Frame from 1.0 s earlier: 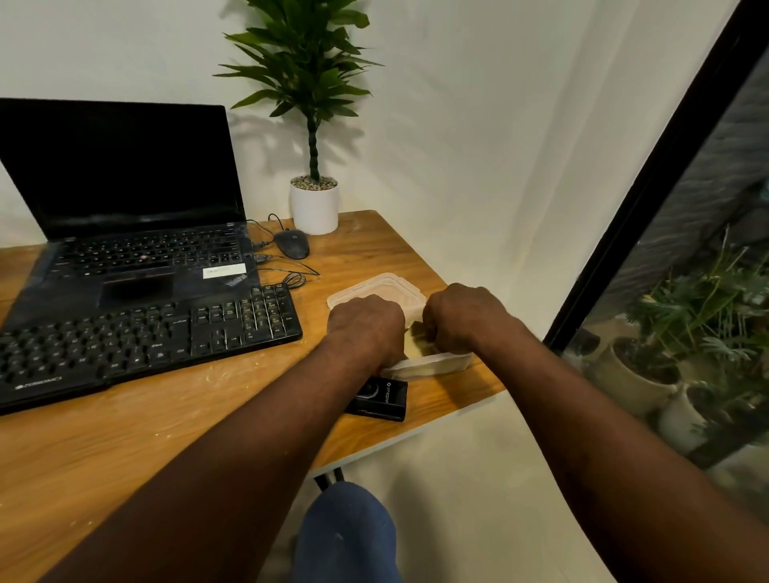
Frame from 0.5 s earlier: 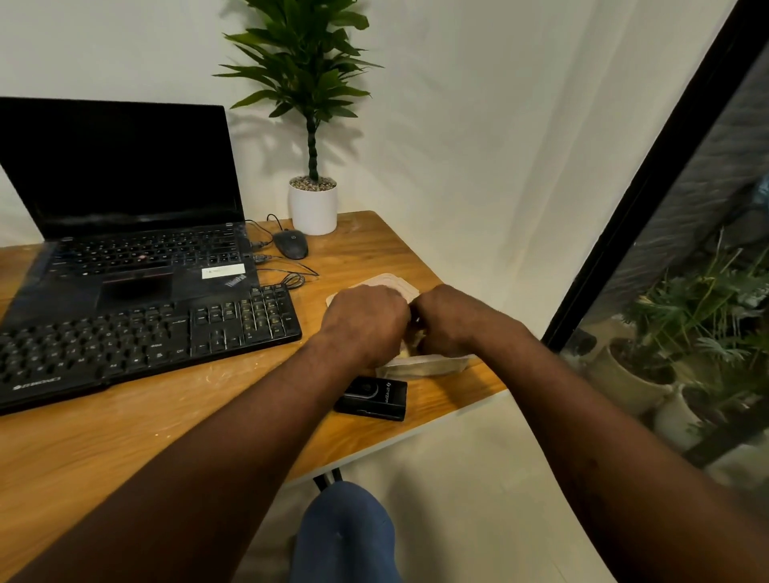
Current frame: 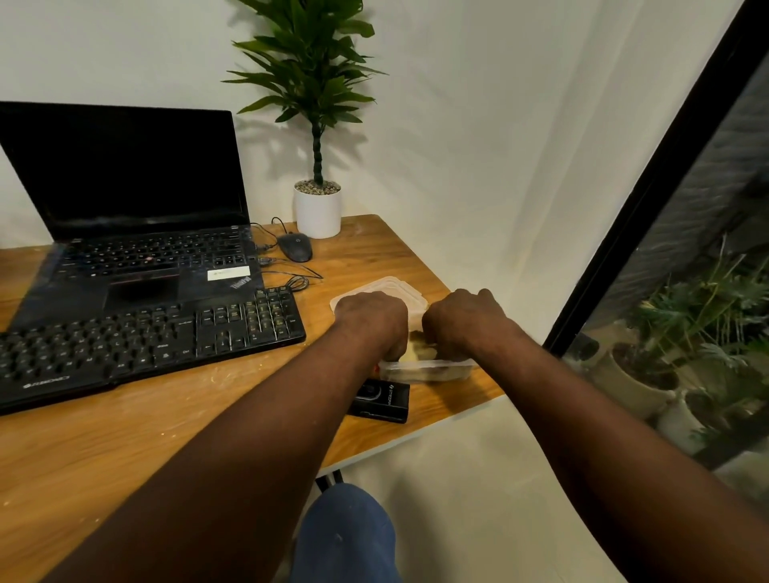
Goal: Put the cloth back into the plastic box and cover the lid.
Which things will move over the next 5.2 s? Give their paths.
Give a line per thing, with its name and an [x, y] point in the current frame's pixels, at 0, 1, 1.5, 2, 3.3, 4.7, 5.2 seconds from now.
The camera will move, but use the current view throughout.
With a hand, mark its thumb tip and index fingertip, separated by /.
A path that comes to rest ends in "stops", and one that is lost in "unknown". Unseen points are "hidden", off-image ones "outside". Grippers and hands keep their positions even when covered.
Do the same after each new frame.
clear plastic box: [422, 357] [386, 362] [373, 363] [344, 377] [344, 377] [381, 341] [386, 339]
yellow cloth: [416, 347] [381, 353] [368, 355] [359, 367] stops
small black camera: [380, 400] [380, 400] [380, 400] [380, 400] [357, 346] [378, 332] [378, 332]
left hand: [388, 344]/[387, 328] [341, 341]/[340, 336] [336, 351]/[330, 341] [346, 355]/[334, 339] [338, 341]/[315, 340] [372, 326]/[334, 297] [361, 259]/[341, 306]
right hand: [437, 345]/[430, 331] [423, 344]/[421, 334] [400, 351]/[396, 334] [381, 357]/[400, 347] [365, 345]/[379, 331] [417, 330]/[424, 312] [425, 281]/[418, 280]

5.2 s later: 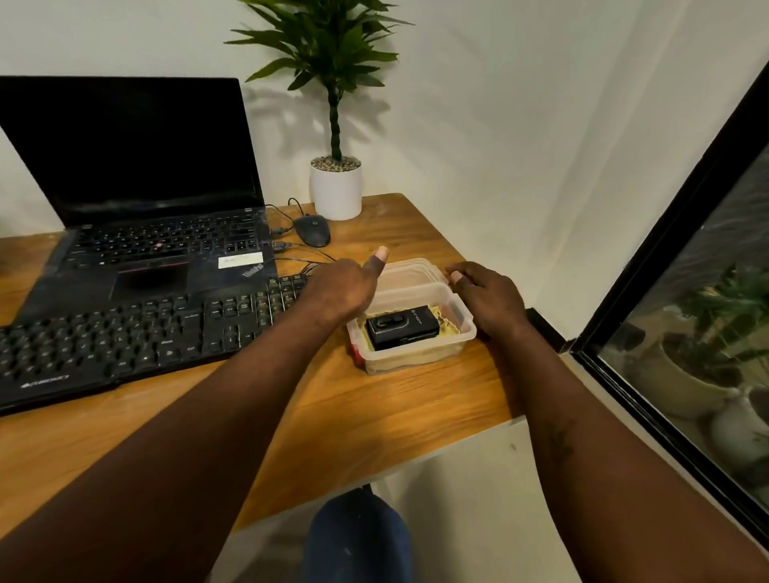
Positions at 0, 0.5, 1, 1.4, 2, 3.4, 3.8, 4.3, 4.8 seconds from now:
clear plastic box: [411, 335] [411, 335] [411, 335] [411, 346] [408, 346] [410, 347] [411, 350] [409, 352] [394, 350]
translucent plastic lid: [406, 278] [403, 247] [418, 304] [410, 319] [409, 321] [410, 323] [411, 324] [409, 326] [396, 322]
left hand: [383, 245]/[360, 298] [355, 242]/[334, 217] [348, 321]/[377, 290] [370, 330]/[363, 290] [407, 371]/[352, 282] [394, 351]/[353, 284] [404, 346]/[355, 286] [404, 348]/[354, 287] [377, 363]/[350, 318]
right hand: [456, 268]/[447, 267] [459, 282]/[473, 245] [452, 304]/[454, 281] [463, 306]/[456, 291] [466, 301]/[451, 282] [440, 268]/[435, 303] [433, 275]/[440, 296] [455, 276]/[443, 304] [412, 347]/[440, 292]

